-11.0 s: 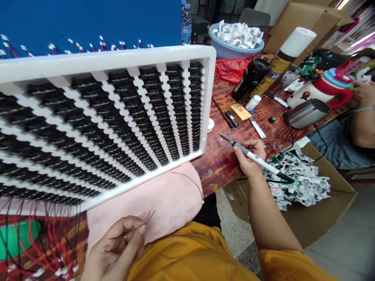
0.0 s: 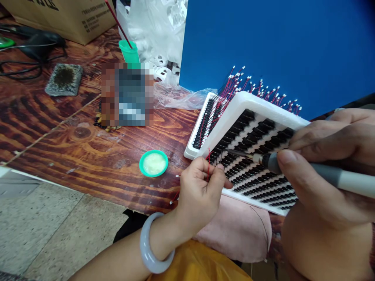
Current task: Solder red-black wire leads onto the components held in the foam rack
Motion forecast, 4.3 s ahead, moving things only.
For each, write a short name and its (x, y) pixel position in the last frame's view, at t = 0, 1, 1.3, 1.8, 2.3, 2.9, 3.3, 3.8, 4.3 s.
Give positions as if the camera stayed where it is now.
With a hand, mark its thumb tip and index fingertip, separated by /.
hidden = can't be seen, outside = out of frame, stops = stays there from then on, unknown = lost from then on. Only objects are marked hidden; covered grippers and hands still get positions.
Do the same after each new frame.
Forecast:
soldering iron with grey and white handle: (319, 173) (319, 177) (321, 176) (317, 176) (318, 177) (321, 176) (326, 178) (329, 178) (331, 178)
right hand: (270, 157)/(304, 159) (274, 161)/(299, 168) (273, 165)/(302, 167) (274, 162)/(298, 167) (277, 161)/(293, 158) (275, 165)/(302, 167) (280, 166)/(306, 168) stops

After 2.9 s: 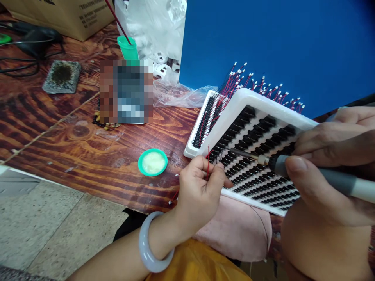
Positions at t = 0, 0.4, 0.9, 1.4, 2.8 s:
soldering iron with grey and white handle: (325, 177) (331, 180) (335, 179) (336, 180) outside
left hand: (221, 163)/(218, 179) (221, 163)/(217, 178) (222, 162)/(217, 177) (223, 163)/(216, 177) (209, 164)/(209, 164)

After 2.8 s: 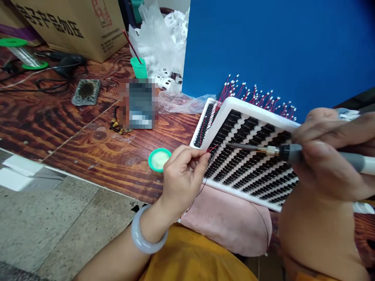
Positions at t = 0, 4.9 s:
soldering iron with grey and white handle: (331, 159) outside
right hand: (309, 142)/(324, 157) outside

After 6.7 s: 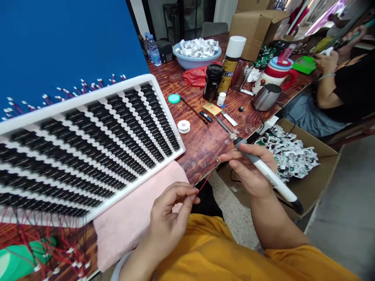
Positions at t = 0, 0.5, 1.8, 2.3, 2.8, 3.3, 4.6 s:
soldering iron with grey and white handle: (257, 162) (249, 162) (228, 166) (220, 165) (215, 169) (238, 149) (221, 143)
red-black wire lead with white connector: (204, 182) (204, 185) (180, 175) (181, 180) (177, 182) (150, 187) (152, 187)
left hand: (189, 199)/(195, 195) (189, 202)/(195, 199) (176, 190)/(184, 195) (177, 188)/(181, 187) (176, 188)/(174, 195) (154, 187)/(154, 194) (155, 187)/(156, 194)
right hand: (230, 163)/(240, 147) (219, 171)/(233, 150) (205, 178)/(212, 158) (201, 177)/(204, 159) (197, 180)/(198, 162) (234, 143)/(229, 135) (209, 141)/(214, 138)

